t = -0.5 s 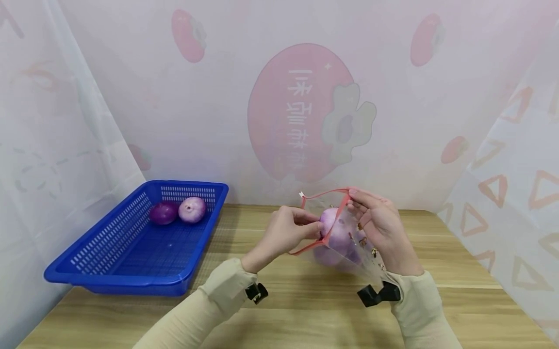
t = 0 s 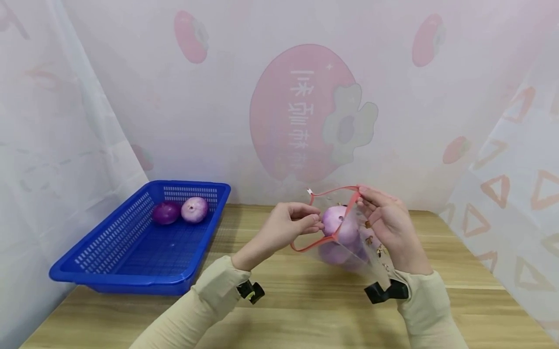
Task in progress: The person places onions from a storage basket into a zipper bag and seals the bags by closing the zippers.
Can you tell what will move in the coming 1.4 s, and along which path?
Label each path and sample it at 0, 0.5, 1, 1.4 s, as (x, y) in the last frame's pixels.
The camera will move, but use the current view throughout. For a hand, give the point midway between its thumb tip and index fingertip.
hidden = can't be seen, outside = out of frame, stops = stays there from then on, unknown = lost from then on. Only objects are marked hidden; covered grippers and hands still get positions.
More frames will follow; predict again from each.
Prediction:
left hand: (312, 217) (304, 214) (288, 204) (275, 193)

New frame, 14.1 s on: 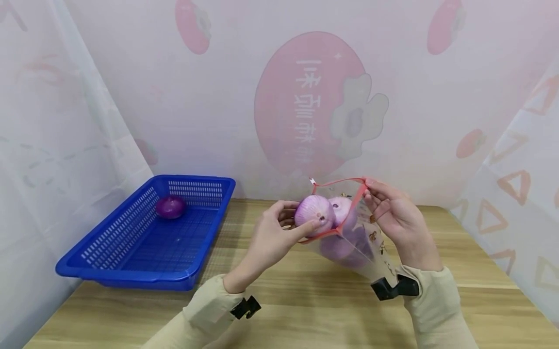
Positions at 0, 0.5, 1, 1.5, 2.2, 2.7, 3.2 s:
pale purple onion: (341, 211) (352, 209) (356, 206) (353, 208) hidden hidden hidden
pale purple onion: (314, 216) (333, 216) (339, 216) (357, 233) (358, 230) (362, 229) (363, 229)
left hand: (304, 213) (325, 213) (330, 215) (335, 221) (330, 210) (303, 184) (281, 175)
right hand: (358, 181) (360, 180) (366, 178) (367, 178) (373, 176) (379, 176) (379, 176)

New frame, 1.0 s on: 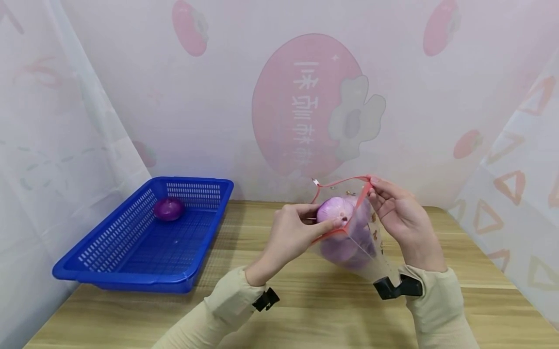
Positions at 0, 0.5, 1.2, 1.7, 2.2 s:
pale purple onion: (336, 217) (354, 233) (355, 230) (360, 230) (361, 230)
left hand: (327, 216) (332, 222) (327, 211) (300, 185) (279, 176)
right hand: (363, 179) (365, 178) (370, 177) (376, 176) (376, 176)

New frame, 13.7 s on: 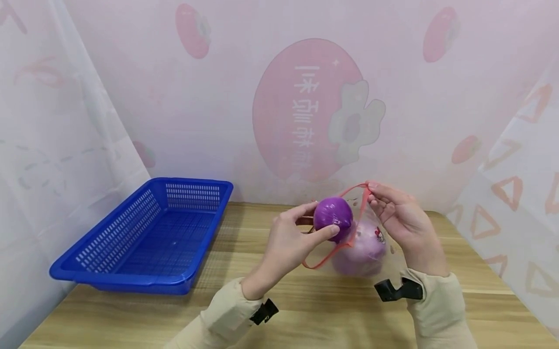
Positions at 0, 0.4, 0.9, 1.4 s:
clear zipper bag with red trim: (352, 236) (346, 236) (340, 238) (342, 238)
left hand: (324, 216) (320, 222) (303, 214) (304, 212)

